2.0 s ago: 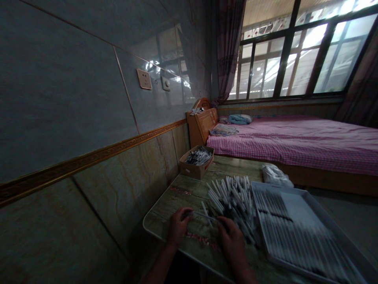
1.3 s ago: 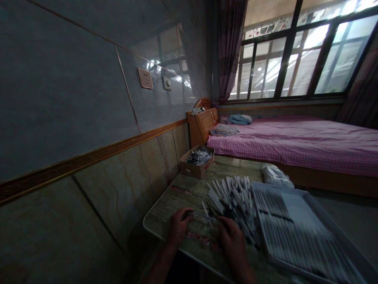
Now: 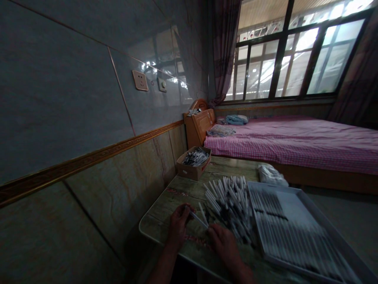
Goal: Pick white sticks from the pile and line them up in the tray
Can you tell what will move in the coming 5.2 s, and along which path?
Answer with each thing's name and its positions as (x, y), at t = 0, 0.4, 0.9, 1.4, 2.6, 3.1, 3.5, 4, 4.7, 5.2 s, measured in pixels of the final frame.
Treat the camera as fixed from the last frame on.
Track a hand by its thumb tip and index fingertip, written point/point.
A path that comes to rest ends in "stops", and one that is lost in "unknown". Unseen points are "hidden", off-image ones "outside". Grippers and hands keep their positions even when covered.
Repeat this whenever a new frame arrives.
white plastic pen: (200, 220) (198, 220) (197, 224) (270, 205) (282, 202) hidden hidden hidden hidden hidden
white plastic pen: (203, 214) (203, 214) (203, 214) (203, 214) (203, 214) (203, 214) (203, 214) (203, 214) (202, 212) (198, 207)
left hand: (189, 208)/(188, 207) (190, 206)/(188, 207) (191, 208)/(189, 208) (192, 211)/(191, 206) (195, 211)/(195, 210) (197, 213)/(197, 212) (202, 218)/(204, 216) (203, 219)/(205, 218) (205, 223)/(204, 213) (200, 215)/(200, 210)
right hand: (208, 226)/(205, 235) (207, 229)/(206, 237) (207, 237)/(205, 239) (272, 207)/(268, 211) (285, 203)/(284, 205) (226, 229)/(223, 228) (226, 220)/(222, 220) (225, 220)/(223, 218) (217, 224)/(214, 219) (218, 222)/(214, 218)

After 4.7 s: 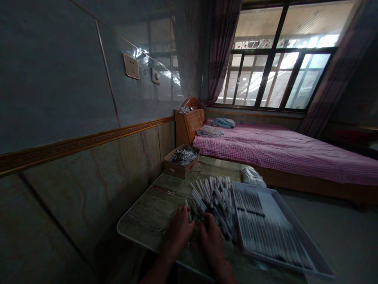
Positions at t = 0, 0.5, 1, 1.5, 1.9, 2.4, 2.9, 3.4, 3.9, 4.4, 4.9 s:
white plastic pen: (188, 211) (185, 206) (182, 211) (181, 211) (183, 216) (182, 211) (182, 211) (182, 212) (182, 215) stops
left hand: (190, 222)/(190, 212) (186, 214)/(186, 210) (182, 210)/(180, 210) (189, 217)/(187, 215) (195, 220)/(193, 218) (182, 214)/(180, 211) (183, 215)/(181, 212) (183, 215)/(180, 212) (185, 216)/(182, 213) (186, 216)/(184, 214) (186, 216)/(185, 214)
right hand: (202, 223)/(200, 218) (204, 221)/(200, 217) (198, 227)/(193, 224) (198, 225)/(195, 220) (198, 207)/(196, 198) (202, 217)/(198, 217) (204, 219)/(198, 219) (201, 216)/(198, 217) (198, 218)/(195, 217) (197, 219)/(194, 217) (197, 220)/(193, 216)

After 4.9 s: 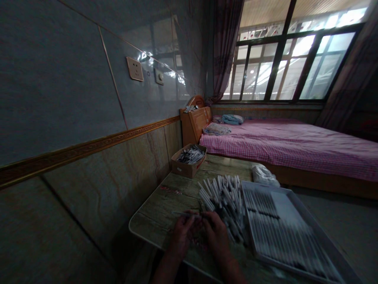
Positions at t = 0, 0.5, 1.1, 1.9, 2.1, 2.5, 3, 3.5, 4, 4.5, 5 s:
white plastic pen: (191, 215) (190, 215) (191, 216) (188, 215) (188, 216) (189, 217) (189, 217) (188, 217) (187, 217) (193, 215) (229, 220)
left hand: (194, 216)/(193, 214) (193, 215)/(192, 213) (195, 217)/(193, 214) (196, 216)/(194, 216) (198, 217)/(194, 217) (200, 219)/(195, 217) (199, 219)/(195, 218) (198, 218)/(195, 218) (199, 219)/(194, 218) (200, 223)/(198, 216) (212, 211)/(214, 209)
right hand: (205, 220)/(201, 216) (204, 219)/(202, 219) (205, 222)/(202, 221) (204, 220)/(203, 225) (206, 220)/(204, 227) (207, 226)/(202, 221) (205, 226)/(201, 222) (205, 224)/(201, 220) (205, 222)/(201, 228) (206, 217)/(206, 227) (237, 230)/(231, 233)

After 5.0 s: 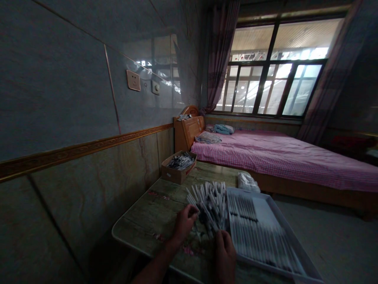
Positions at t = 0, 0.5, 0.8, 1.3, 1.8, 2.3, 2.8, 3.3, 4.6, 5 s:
white plastic pen: (211, 223) (210, 219) (212, 219) (206, 221) (194, 227) (194, 228) (189, 228) (188, 230) (212, 217) (266, 205)
left hand: (197, 215)/(198, 213) (204, 211)/(205, 205) (206, 210)/(208, 205) (191, 210)/(189, 207) (180, 224)/(182, 220) (180, 225)/(183, 222) (178, 218)/(179, 218) (179, 219)/(177, 222) unknown
right hand: (217, 232)/(213, 236) (219, 232)/(213, 235) (222, 234)/(214, 236) (216, 234)/(213, 234) (209, 237)/(208, 234) (209, 237)/(207, 234) (204, 239)/(200, 236) (201, 239)/(195, 237) (221, 230)/(218, 230) (268, 213)/(265, 217)

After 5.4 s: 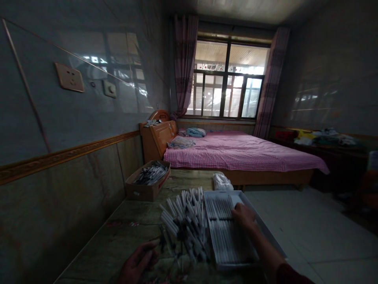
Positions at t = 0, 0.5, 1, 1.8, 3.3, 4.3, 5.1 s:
white plastic pen: hidden hidden hidden hidden (149, 257) (141, 255) (155, 261)
left hand: (154, 250)/(155, 247) (153, 250)/(154, 247) (154, 252)/(155, 249) (161, 266)/(166, 258) (149, 251)/(147, 253) (138, 250)/(138, 255) (151, 259)/(153, 258)
right hand: (236, 209)/(235, 212) (234, 209)/(234, 209) (232, 209)/(232, 211) (201, 245)/(197, 251) (190, 254)/(186, 253) (184, 279)/(184, 277) (178, 277)/(178, 277)

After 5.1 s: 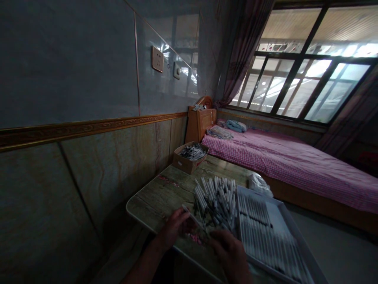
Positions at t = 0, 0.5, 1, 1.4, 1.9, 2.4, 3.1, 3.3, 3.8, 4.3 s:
white plastic pen: (193, 217) (194, 216) (197, 211) (201, 215) (201, 216) (202, 218) stops
left hand: (191, 214)/(190, 214) (191, 212)/(191, 213) (191, 210)/(189, 207) (195, 212)/(193, 210) (196, 213)/(194, 211) stops
right hand: (211, 238)/(209, 238) (214, 223)/(206, 219) (213, 226)/(208, 227) (214, 222)/(211, 221) (214, 223)/(211, 220) (214, 222)/(211, 226) (213, 229)/(207, 230) (212, 226)/(209, 231) (212, 226)/(209, 235) (213, 230)/(207, 235)

